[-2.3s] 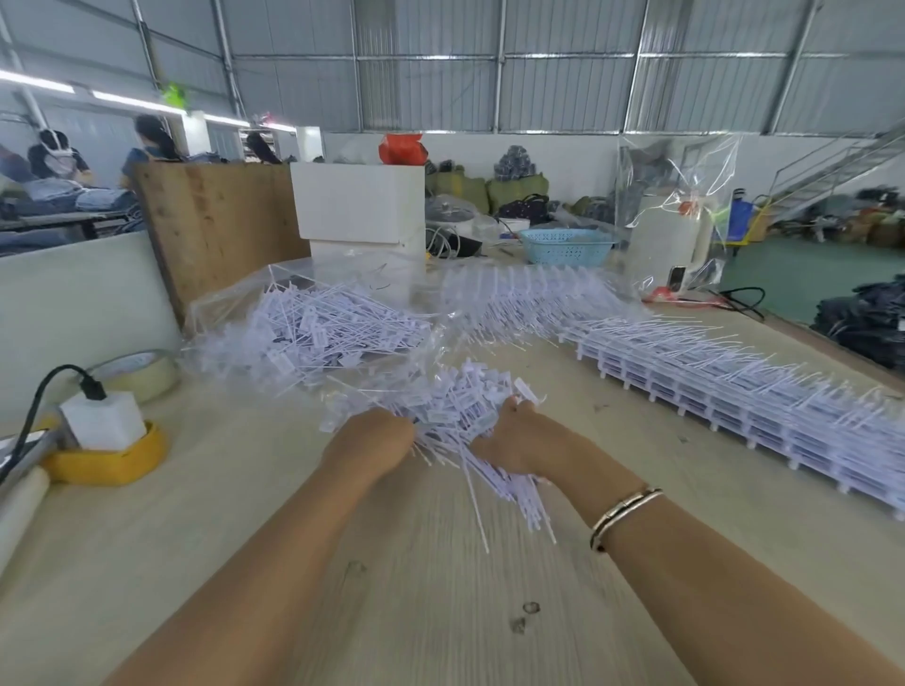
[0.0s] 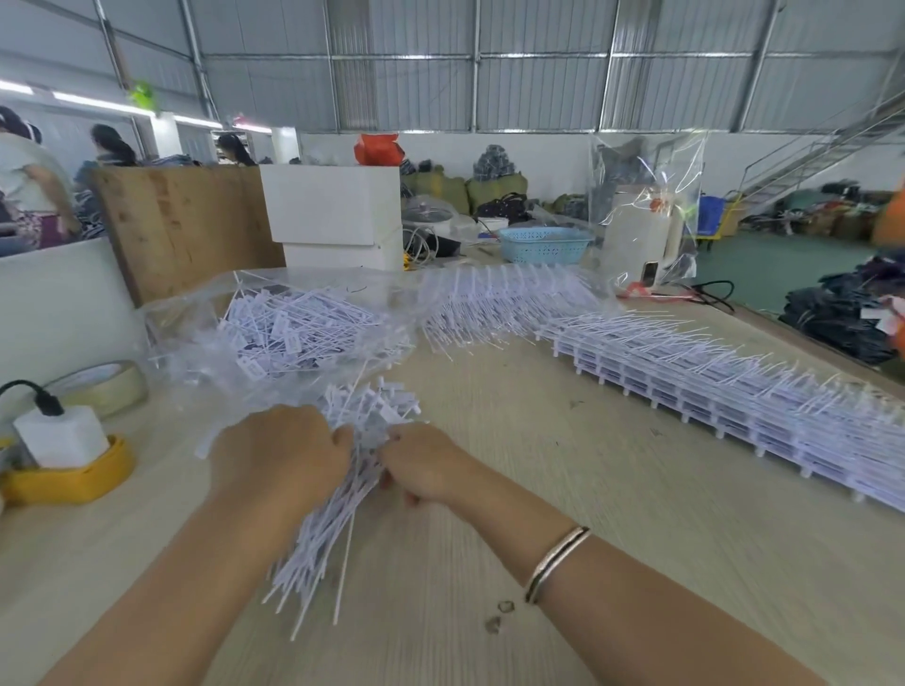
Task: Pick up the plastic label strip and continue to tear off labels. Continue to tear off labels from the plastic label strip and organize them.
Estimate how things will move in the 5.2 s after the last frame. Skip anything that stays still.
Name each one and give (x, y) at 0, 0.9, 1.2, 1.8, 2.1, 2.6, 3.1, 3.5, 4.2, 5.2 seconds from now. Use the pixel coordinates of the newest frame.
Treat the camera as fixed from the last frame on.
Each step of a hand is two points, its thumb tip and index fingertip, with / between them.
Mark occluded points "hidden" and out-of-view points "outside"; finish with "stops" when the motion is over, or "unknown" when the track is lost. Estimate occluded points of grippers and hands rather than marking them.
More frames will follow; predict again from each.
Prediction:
pile of loose white plastic labels: (346, 460) (313, 465) stops
white plastic label strip: hidden hidden hidden (644, 399) (546, 457) (411, 436) (389, 411) (354, 372) (346, 318) (415, 415)
white plastic label strip: hidden hidden hidden hidden (707, 462) (729, 468) (730, 485) (741, 453) (687, 414) (693, 434)
white plastic label strip: hidden hidden hidden hidden (713, 477) (742, 490) (737, 501) (754, 475) (692, 425) (696, 449)
left hand: (343, 412)/(306, 429) (482, 430)/(486, 417) (522, 445)/(524, 435) (517, 446)/(527, 440) (487, 354)/(529, 379) (466, 343)/(471, 383) (435, 299)/(440, 342) (364, 255)/(378, 294) (390, 219)/(388, 266) (475, 399)/(436, 428)
right hand: (390, 451)/(385, 458) (643, 379)/(661, 364) (651, 375)/(669, 369) (619, 346)/(611, 335) (509, 377)/(507, 384) (599, 331)/(578, 342) (545, 443)/(530, 403) (589, 348)/(564, 326) (519, 366)/(519, 356) (574, 411)/(547, 415)

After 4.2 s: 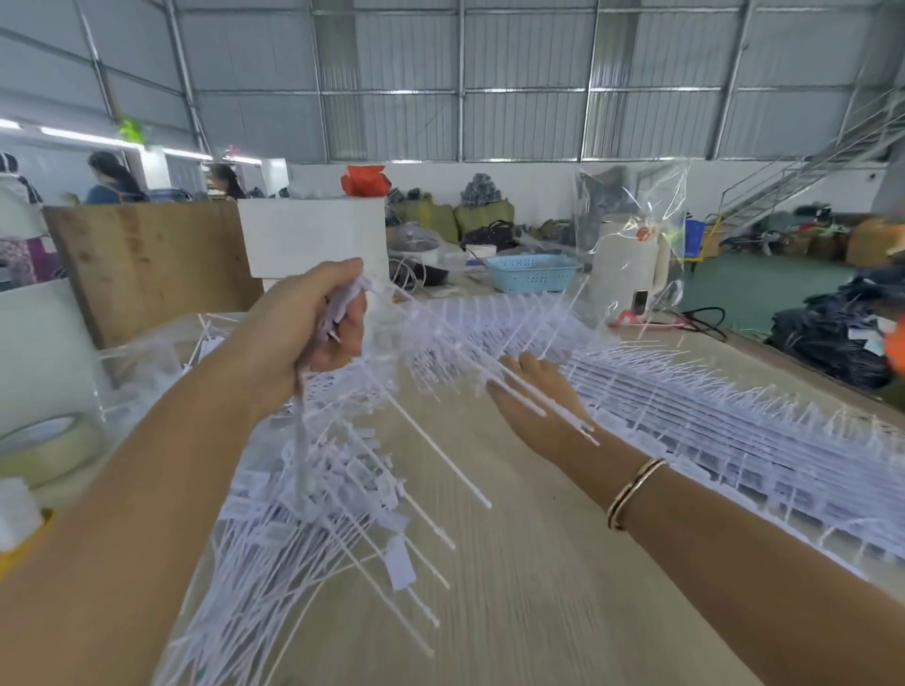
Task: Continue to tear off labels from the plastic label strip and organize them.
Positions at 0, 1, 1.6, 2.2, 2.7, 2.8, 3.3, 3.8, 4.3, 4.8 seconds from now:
white plastic label strip: (308, 375) (392, 475) (333, 526) (300, 528) (304, 529) (308, 528) (327, 525) (307, 529) (325, 519) (333, 493)
white plastic label strip: (693, 470) (707, 516) stops
white plastic label strip: (700, 484) (714, 542) stops
left hand: (360, 262)/(355, 317) (458, 456)/(415, 492) (521, 484)/(492, 518) (470, 445)/(466, 496) (464, 473)/(489, 471) (465, 478)/(490, 476) (490, 480)/(469, 524) (491, 466)/(482, 512) (476, 453)/(464, 493) (485, 455)/(462, 484)
right hand: (507, 409)/(507, 397) (568, 465)/(539, 468) (522, 517)/(531, 520) (542, 453)/(543, 460) (535, 473)/(515, 441) (518, 456)/(500, 443) (492, 513)/(500, 522) (514, 468)/(520, 475) (504, 474)/(502, 497) (495, 484)/(498, 505)

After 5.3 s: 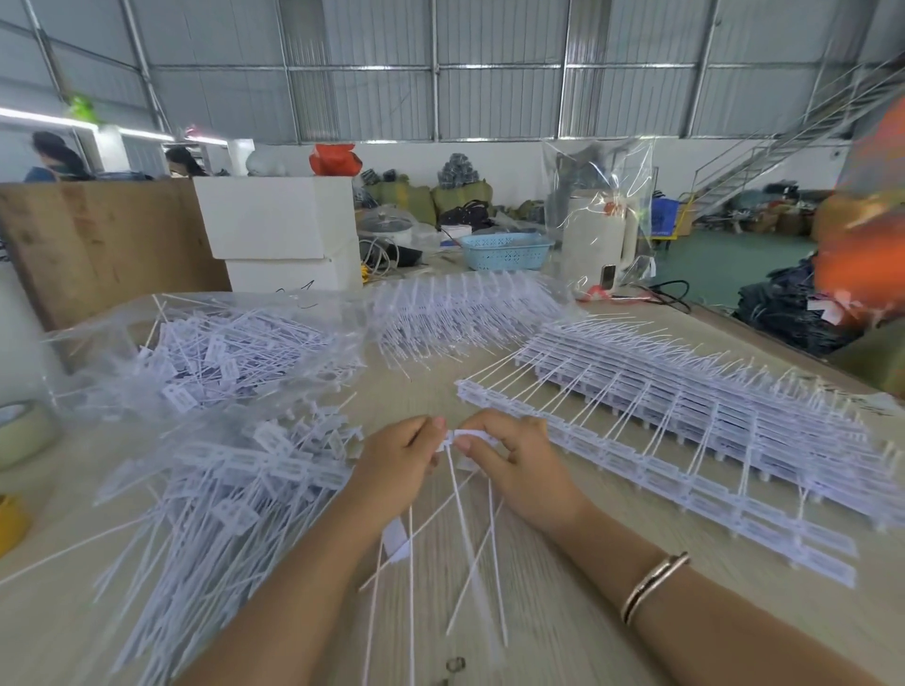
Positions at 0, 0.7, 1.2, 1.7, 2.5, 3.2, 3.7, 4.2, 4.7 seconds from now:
white plastic label strip: (297, 471) (301, 470) (312, 460) (329, 466) (310, 467) (327, 454) (337, 462) (321, 463) (339, 461)
left hand: (438, 416)/(437, 457) (421, 427)/(443, 436) (430, 419)/(425, 446) (441, 422)/(432, 461) (430, 422)/(441, 435) (432, 420)/(422, 447) (440, 418)/(428, 458) (426, 407)/(423, 442) (429, 440)/(442, 408)
right hand: (455, 437)/(450, 449) (462, 433)/(457, 418) (469, 422)/(472, 442) (449, 441)/(448, 450) (473, 426)/(466, 412) (463, 429)/(460, 449) (455, 440)/(446, 443) (469, 428)/(473, 444) (435, 454)/(433, 456)

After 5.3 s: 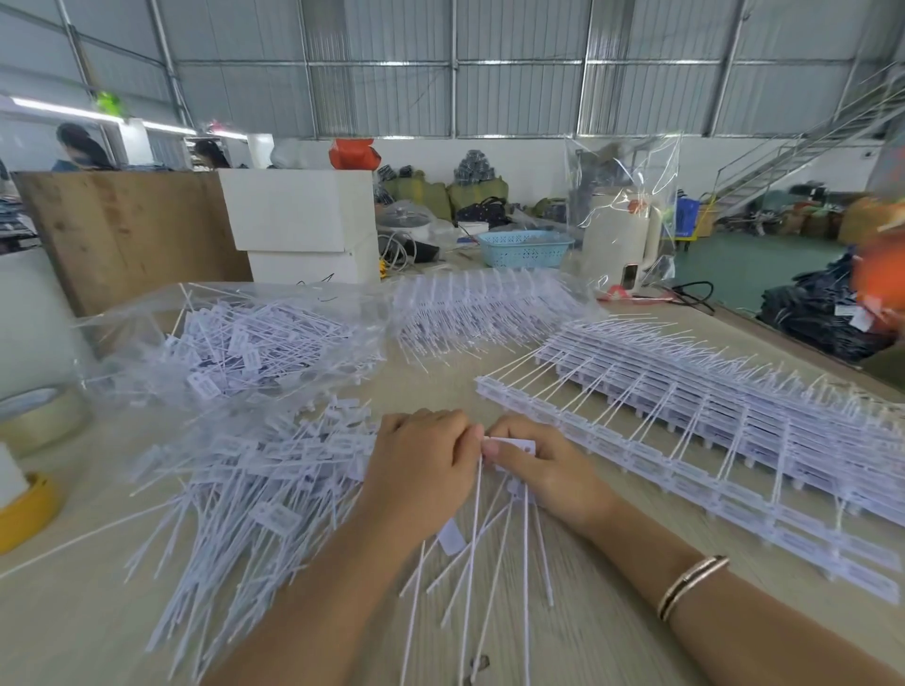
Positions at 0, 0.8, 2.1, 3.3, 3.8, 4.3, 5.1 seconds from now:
white plastic label strip: (371, 446) (371, 456) (438, 440) (469, 427) (471, 442) (428, 417) (475, 440)
left hand: (475, 422)/(460, 455) (456, 407)/(464, 424) (465, 411)/(461, 453) (471, 419)/(457, 446) (466, 413)/(452, 453) (423, 400)/(433, 427) (471, 419)/(464, 438)
right hand: (476, 442)/(481, 460) (499, 406)/(504, 394) (483, 426)/(470, 436) (503, 410)/(508, 435) (476, 440)/(469, 451) (504, 412)/(509, 434) (473, 440)/(476, 459)

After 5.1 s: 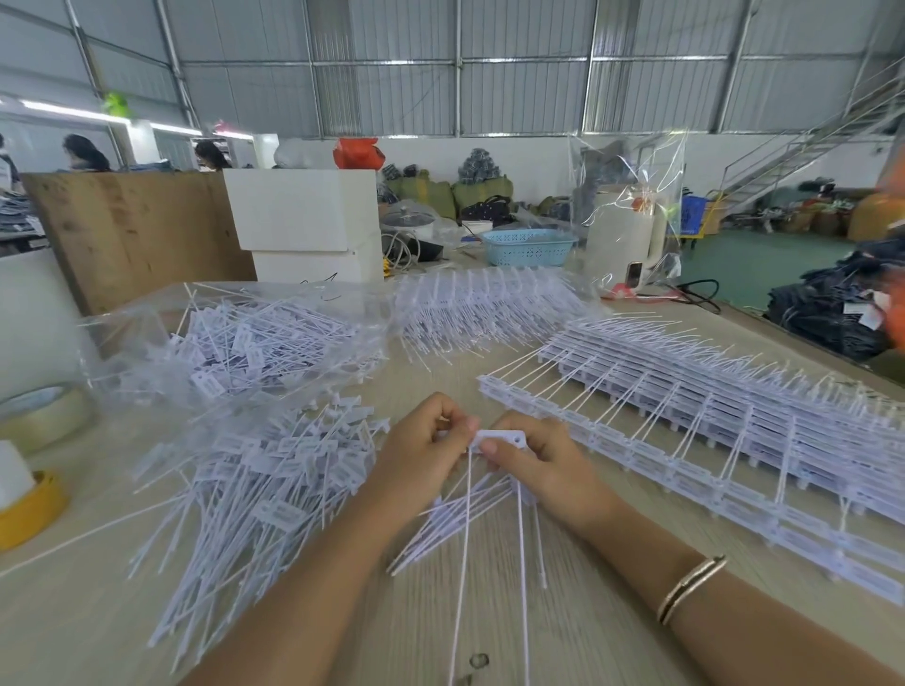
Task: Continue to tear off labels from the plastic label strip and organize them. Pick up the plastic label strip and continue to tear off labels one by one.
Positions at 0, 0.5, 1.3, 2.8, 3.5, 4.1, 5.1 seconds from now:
white plastic label strip: (673, 460) (673, 460) (673, 460) (673, 460) (673, 460) (676, 465) (316, 488)
white plastic label strip: (676, 480) (676, 480) (676, 480) (676, 480) (676, 480) (676, 480) (669, 508)
small bunch of white plastic labels: (474, 502) (474, 502) (474, 502) (475, 497) (400, 463) hidden hidden
left hand: (473, 417)/(465, 436) (473, 409)/(475, 417) (536, 395)/(515, 405) (447, 417)/(437, 422) (414, 444)/(402, 430) (446, 431)/(423, 432) (385, 340)/(393, 369)
right hand: (474, 438)/(477, 457) (490, 417)/(482, 434) (537, 393)/(527, 374) (537, 466)/(520, 479) (559, 447)/(534, 463) (588, 422)/(574, 389) (553, 401)/(563, 430)

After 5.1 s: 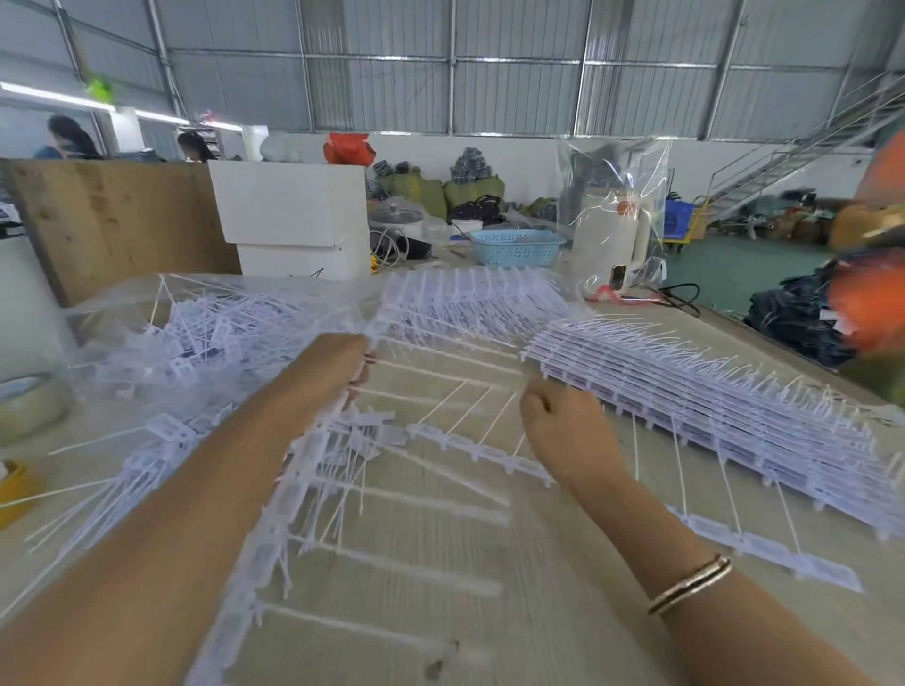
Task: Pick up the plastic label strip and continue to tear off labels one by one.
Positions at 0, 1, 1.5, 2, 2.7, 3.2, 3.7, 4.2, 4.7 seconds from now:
white plastic label strip: (294, 481) (282, 507) (257, 523) (221, 537) (250, 527) (253, 529) (248, 530) stops
left hand: (368, 336)/(374, 365) (456, 418)/(431, 453) (467, 434)/(453, 479) (438, 404)/(448, 443) (457, 440)/(462, 428) (444, 436)/(430, 474) (443, 425)/(436, 462) (445, 420)/(444, 454) (429, 407)/(432, 439)
right hand: (531, 399)/(539, 426) (483, 429)/(490, 441) (469, 453)/(480, 473) (492, 405)/(495, 429) (467, 424)/(467, 442) (448, 453)/(458, 460) (449, 439)/(462, 455) (457, 418)/(456, 437) (458, 424)/(460, 442)

